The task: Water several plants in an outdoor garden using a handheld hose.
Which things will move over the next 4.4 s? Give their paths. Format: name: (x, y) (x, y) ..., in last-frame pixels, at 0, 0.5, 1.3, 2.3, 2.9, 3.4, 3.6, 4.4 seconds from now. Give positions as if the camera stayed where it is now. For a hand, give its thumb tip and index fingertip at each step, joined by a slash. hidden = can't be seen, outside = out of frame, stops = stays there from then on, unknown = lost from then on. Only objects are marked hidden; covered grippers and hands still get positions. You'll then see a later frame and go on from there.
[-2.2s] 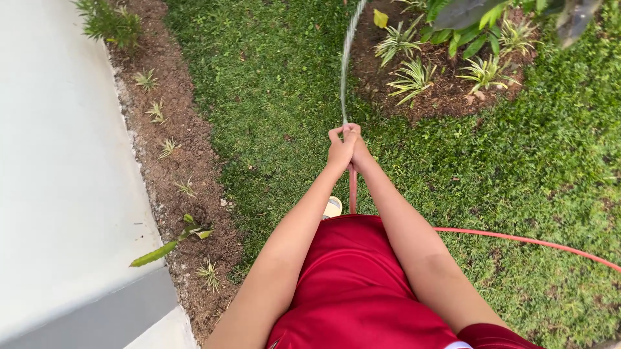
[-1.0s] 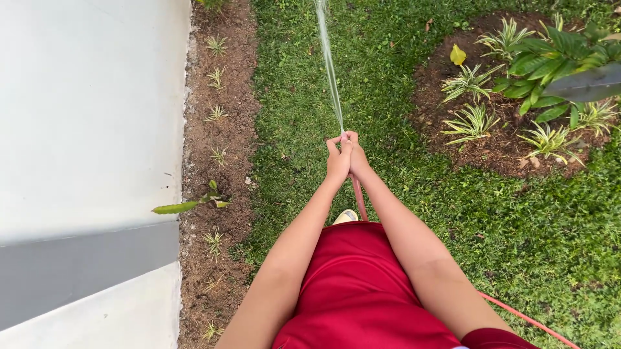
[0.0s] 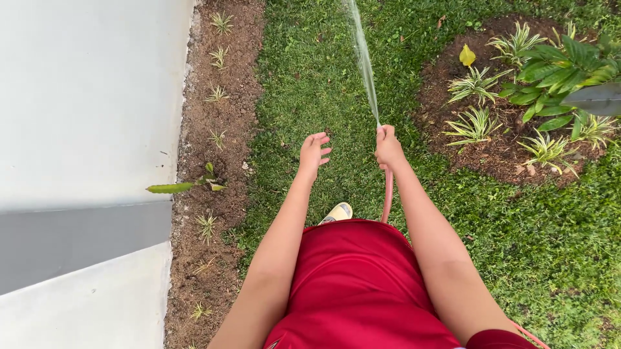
orange-red garden hose: (388, 192) (396, 190) (389, 199) (392, 205) (388, 205) (386, 206) (387, 205) (410, 214)
left hand: (317, 137)/(325, 134) (320, 137)/(328, 133) (328, 134)/(335, 130) (337, 138)/(345, 135) (336, 140)/(344, 136) (335, 140)/(343, 135) (336, 138)/(343, 134) (343, 150)/(351, 146)
right hand: (379, 128)/(380, 131) (402, 121)/(401, 124) (373, 138)/(374, 140) (382, 143)/(382, 144) (382, 139)/(381, 140) (374, 140)/(375, 140) (373, 140)/(373, 139) (413, 151)/(411, 153)

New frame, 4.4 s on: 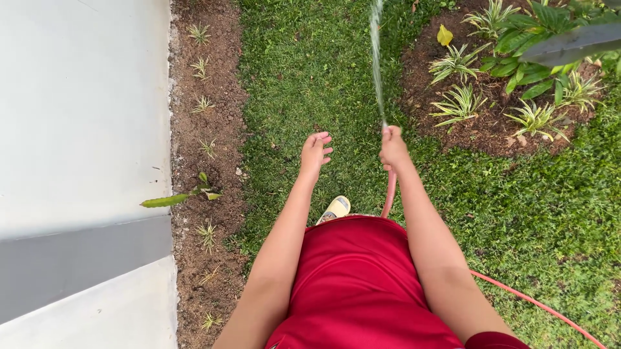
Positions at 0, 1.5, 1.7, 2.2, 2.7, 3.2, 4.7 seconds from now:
orange-red garden hose: (391, 191) (405, 186) (404, 187) (389, 204) (381, 207) (377, 207) (374, 202)
left hand: (319, 138)/(327, 134) (345, 140)/(353, 136) (343, 146)/(350, 140) (324, 148)/(332, 143) (317, 146)/(326, 140) (305, 146)/(313, 141) (313, 142)/(321, 135)
right hand: (385, 129)/(384, 132) (436, 120)/(430, 123) (433, 121)/(429, 125) (368, 145)/(368, 147) (360, 147)/(360, 149) (351, 151)/(352, 152) (365, 140)/(366, 141)

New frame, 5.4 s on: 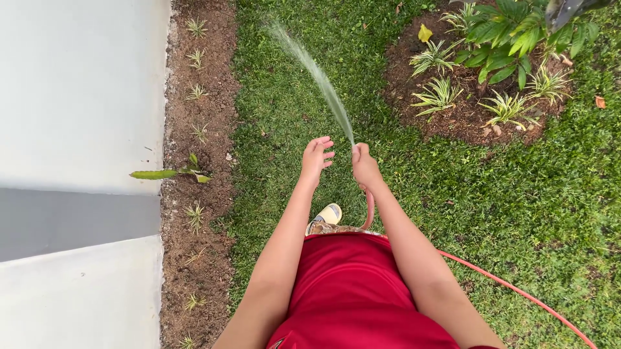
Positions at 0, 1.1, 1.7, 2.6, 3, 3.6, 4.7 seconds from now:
orange-red garden hose: (371, 207) (367, 208) (371, 211) (392, 219) (403, 221) (398, 221) (395, 218)
left hand: (320, 143)/(328, 138) (322, 145)/(329, 141) (322, 147)/(330, 142) (333, 149)/(341, 145) stops
right hand: (354, 148)/(356, 148) (353, 147)/(354, 147) (356, 151)/(359, 152) (378, 162)/(381, 164) (417, 164)/(419, 166) (401, 164)/(403, 166) (401, 157)/(402, 160)

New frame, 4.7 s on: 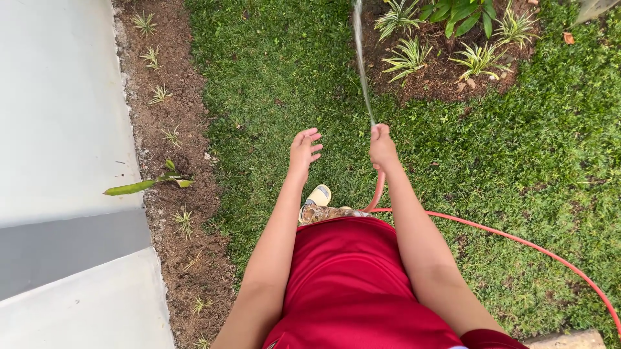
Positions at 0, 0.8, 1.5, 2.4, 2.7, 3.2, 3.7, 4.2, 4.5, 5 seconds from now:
orange-red garden hose: (378, 189) (361, 177) (383, 153) (405, 144) (412, 152) (417, 152) (416, 154) (418, 167) (414, 149) (413, 145)
left hand: (307, 136)/(316, 130) (278, 143)/(284, 135) (275, 135)/(282, 125) (285, 136)/(292, 126) (287, 135)/(293, 127) (292, 134)/(298, 125) stops
right hand: (373, 127)/(374, 130) (329, 113)/(331, 113) (328, 93)/(329, 92) (352, 75)/(352, 75) (356, 99)/(356, 97) (365, 97)/(366, 95) (366, 99)/(366, 99) (363, 121)/(363, 120) (370, 86)/(368, 87) (368, 75)/(367, 75)

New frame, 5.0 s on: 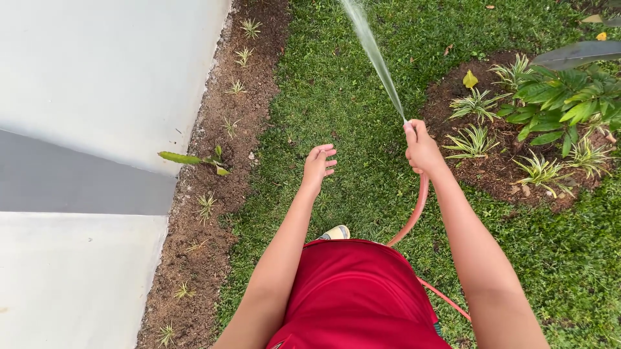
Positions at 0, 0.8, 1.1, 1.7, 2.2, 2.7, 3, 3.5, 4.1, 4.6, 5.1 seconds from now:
orange-red garden hose: (420, 204) (413, 211) (416, 202) (409, 211) (413, 206) (411, 209) (408, 207) (401, 206) (421, 171) (437, 156) (441, 155)
left hand: (322, 150)/(331, 146) (323, 150)/(332, 146) (324, 150)/(333, 146) (326, 150)/(335, 146) (326, 150)/(335, 146) (327, 149)/(336, 145) (327, 149)/(336, 145) (327, 147)/(336, 142) (331, 117)/(342, 112) (338, 124)/(346, 117) (346, 125)/(355, 119)
right hand: (406, 128)/(405, 128) (394, 141)/(394, 141) (406, 125)/(405, 123) (388, 144)/(388, 144) (398, 129)/(399, 128) (392, 141)/(391, 140) (393, 136)/(392, 134) (380, 135)/(379, 135) (402, 86)/(402, 88) (419, 69)/(418, 70) (413, 71)/(412, 74)

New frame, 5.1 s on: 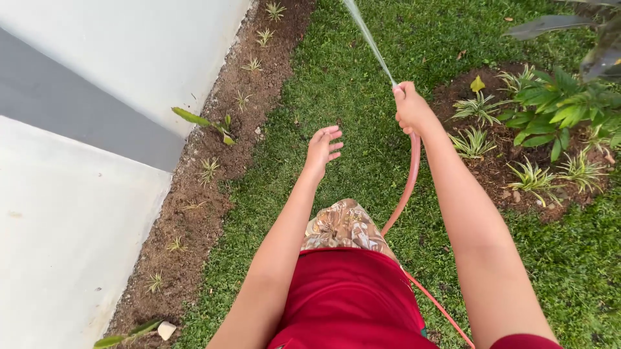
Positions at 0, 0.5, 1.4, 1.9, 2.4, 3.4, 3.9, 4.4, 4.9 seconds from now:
orange-red garden hose: (412, 176) (424, 169) (408, 148) (404, 154) (402, 169) (394, 183) (390, 172) stops
left hand: (327, 133)/(337, 128) (348, 125)/(358, 120) (409, 82)/(401, 86) (413, 94)/(396, 91) (410, 111)/(392, 106) (396, 132)/(373, 125) (401, 122)/(376, 109) (401, 119)/(376, 105) (400, 122)/(377, 111)
right hand: (396, 90)/(395, 93) (414, 81)/(413, 85) (408, 62)/(408, 65) (401, 74)/(400, 78) (395, 93)/(393, 96) (379, 114)/(378, 118) (386, 97)/(385, 99) (386, 95)/(385, 96) (384, 99)/(383, 101)

